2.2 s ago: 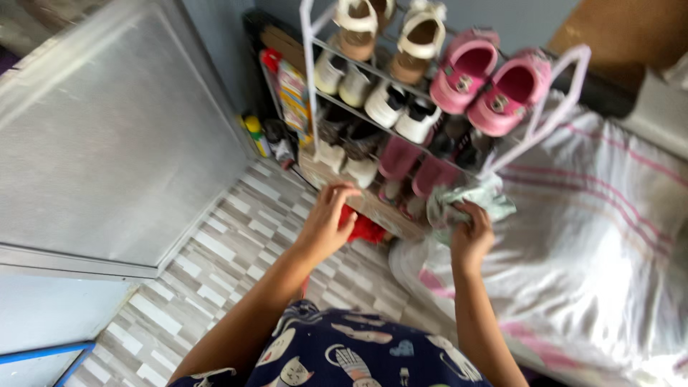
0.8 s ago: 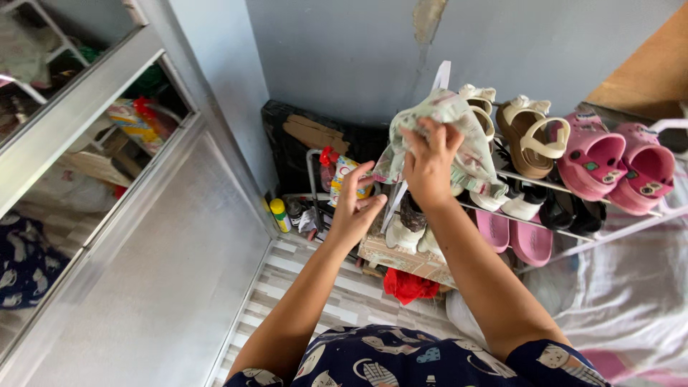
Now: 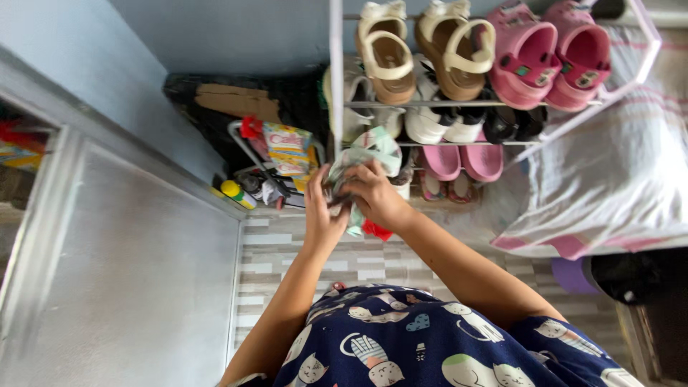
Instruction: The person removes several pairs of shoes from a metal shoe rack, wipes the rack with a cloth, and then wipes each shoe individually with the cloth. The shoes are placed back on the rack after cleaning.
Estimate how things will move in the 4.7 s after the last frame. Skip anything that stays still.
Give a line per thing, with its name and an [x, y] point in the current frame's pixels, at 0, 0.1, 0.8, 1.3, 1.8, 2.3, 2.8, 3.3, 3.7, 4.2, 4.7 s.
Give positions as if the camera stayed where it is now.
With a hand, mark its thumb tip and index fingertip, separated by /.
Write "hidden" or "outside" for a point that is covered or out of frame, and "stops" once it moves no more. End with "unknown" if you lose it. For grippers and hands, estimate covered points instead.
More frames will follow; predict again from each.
pale green patterned cloth: [365, 163] [368, 177] [541, 172] [558, 127] [569, 99] [602, 120] stops
left hand: [347, 202]/[326, 168] [358, 215]/[330, 173] [444, 208]/[441, 185] [461, 199]/[459, 181] [436, 204]/[434, 189] [376, 239]/[371, 221] [338, 203]/[334, 207] [342, 184]/[348, 194] [339, 185]/[347, 194] [338, 186]/[343, 196] [336, 213]/[337, 219]
right hand: [358, 198]/[343, 191] [370, 208]/[353, 200] [523, 185]/[553, 146] [596, 83]/[632, 40] [514, 122]/[522, 104] [483, 202]/[479, 197] [395, 197]/[402, 194] [405, 182]/[394, 186] [401, 183]/[388, 189] [402, 180]/[389, 184] [398, 210]/[392, 217]

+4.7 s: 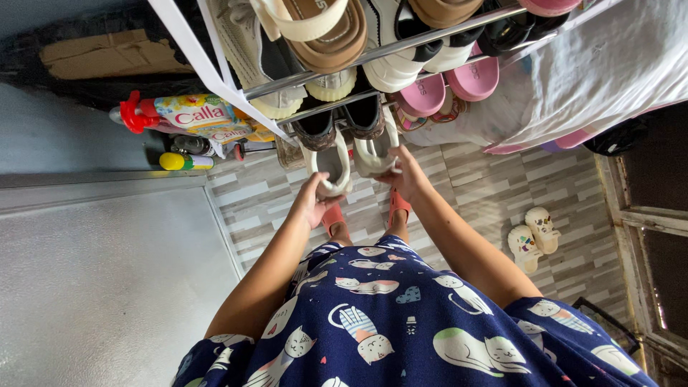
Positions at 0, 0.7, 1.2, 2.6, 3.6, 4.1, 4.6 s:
cream lace-up sneaker: [328, 163] [349, 190] [497, 208] outside outside stops
cream lace-up sneaker: [376, 148] [417, 182] [536, 231] outside outside stops
multicolored sandal with white strap: [411, 119] [411, 119] [411, 119] [411, 119] [411, 119] [413, 111] [416, 102]
multicolored sandal with white strap: [445, 110] [445, 110] [445, 110] [445, 110] [445, 110] [464, 94] [482, 79]
left hand: [324, 174]/[329, 175] [315, 218]/[312, 217] [429, 226]/[413, 203] outside [435, 132]/[433, 132] [427, 100]/[425, 98] [418, 109]/[416, 106]
right hand: [394, 148]/[388, 153] [441, 212]/[430, 215] [534, 281]/[508, 272] outside [521, 133]/[512, 134] [471, 94]/[465, 89] [465, 105]/[463, 100]

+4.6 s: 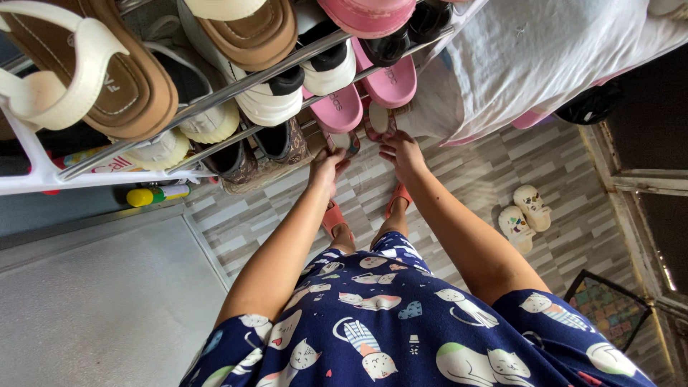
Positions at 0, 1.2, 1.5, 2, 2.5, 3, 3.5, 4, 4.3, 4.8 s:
multicolored sandal with white strap: [341, 141] [480, 183] [585, 68] outside outside hidden hidden hidden hidden hidden
multicolored sandal with white strap: [381, 120] [513, 190] [618, 100] outside outside outside hidden hidden hidden hidden
dark brown patterned loafer: [231, 161] [231, 161] [231, 161] [231, 161] [231, 161] [231, 161] [231, 161] [235, 164] [240, 171] [272, 197]
dark brown patterned loafer: [279, 142] [279, 142] [279, 142] [279, 142] [279, 142] [279, 142] [279, 142] [278, 145] [286, 151] [322, 170]
left hand: [343, 148]/[342, 144] [433, 233]/[438, 222] [527, 143]/[525, 128] outside outside [450, 141]/[457, 117] [277, 197]/[271, 190] [241, 160]/[247, 156] [254, 182]/[259, 177] [303, 250]/[302, 232]
right hand: [386, 137]/[385, 131] [485, 259]/[486, 243] [561, 178]/[568, 167] outside outside [535, 60]/[554, 29] [338, 169]/[336, 153] [294, 135]/[290, 136] [309, 148]/[304, 151] [369, 197]/[358, 191]

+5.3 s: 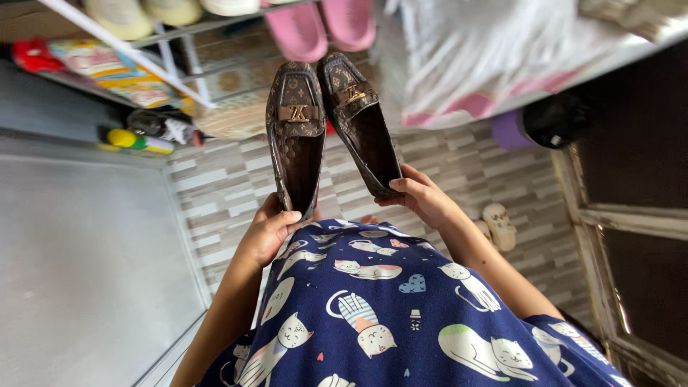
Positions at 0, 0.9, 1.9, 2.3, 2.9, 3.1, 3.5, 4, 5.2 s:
dark brown patterned loafer: [297, 134] outside hidden hidden hidden hidden hidden hidden hidden
dark brown patterned loafer: [360, 124] outside hidden hidden hidden hidden hidden hidden hidden
pink slide sandal: [297, 29] [297, 29] [297, 29] [297, 29] [297, 29] [297, 29] [256, 13] [233, 31] outside
pink slide sandal: [349, 23] [349, 23] [349, 23] [349, 23] [349, 23] [349, 23] [306, 6] [302, 31] [501, 1]
left hand: [293, 212]/[298, 193] [511, 33]/[503, 14] [464, 77]/[476, 11] [351, 138]/[330, 105] [234, 101]/[240, 102] [252, 67]/[259, 68] [271, 43]/[279, 48] [261, 89]/[268, 87] outside
right hand: [395, 181]/[379, 169] [582, 52]/[570, 38] [532, 45]/[549, 22] [417, 107]/[414, 84] [347, 51]/[350, 40] [343, 28]/[343, 24] [341, 28]/[341, 25] [336, 93]/[344, 81] [485, 63]/[503, 53]

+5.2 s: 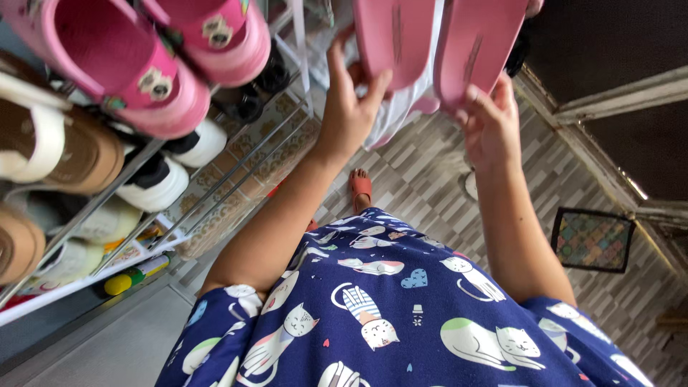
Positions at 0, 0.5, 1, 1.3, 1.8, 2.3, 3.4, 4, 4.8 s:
pink slide sandal: [394, 38] outside outside outside stops
pink slide sandal: [475, 48] outside outside hidden hidden hidden hidden hidden outside
gray knit sneaker with yellowish sole: [67, 261] [67, 261] [67, 261] [67, 261] [67, 261] [80, 210] [61, 199] [44, 238] [44, 238]
gray knit sneaker with yellowish sole: [111, 220] [111, 220] [111, 220] [111, 220] [111, 220] [111, 184] [126, 165] [85, 195] [85, 195]
brown sandal with cream straps: [16, 245] [16, 245] [16, 245] [16, 245] [16, 245] [16, 245] [16, 245] [16, 245] outside
brown sandal with cream straps: [59, 145] [59, 145] [59, 145] [59, 145] [59, 145] [59, 145] [59, 145] [59, 145] [87, 99]
right hand: [470, 88]/[480, 69] outside outside outside [224, 173]/[186, 157] [168, 164]/[133, 131] [170, 123]/[161, 106] [176, 142]/[139, 141] [142, 86]/[141, 66]

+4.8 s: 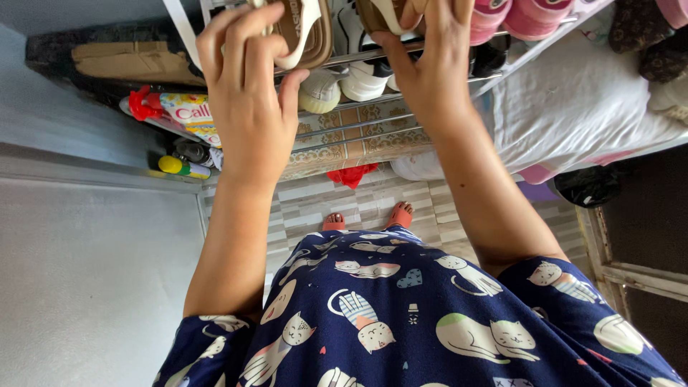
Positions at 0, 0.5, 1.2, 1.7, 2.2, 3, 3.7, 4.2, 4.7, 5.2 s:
brown sandal with cream straps: [301, 30] [456, 25] outside outside outside stops
brown sandal with cream straps: [392, 16] [569, 27] outside outside outside stops
pink clog with charms: [486, 19] [486, 19] [486, 19] [486, 19] [486, 19] outside outside outside outside outside
pink clog with charms: [537, 17] [537, 17] [537, 17] [537, 17] [537, 17] outside outside outside outside outside
left hand: [306, 70]/[283, 60] [434, 99]/[397, 96] [675, 23]/outside [675, 9]/outside [654, 38]/outside [427, 27]/outside [588, 96]/[565, 20] outside outside [539, 56]/[570, 19]
right hand: [383, 28]/[410, 13] [514, 66]/[597, 42] outside outside outside [455, 24]/outside [603, 32]/outside outside outside outside

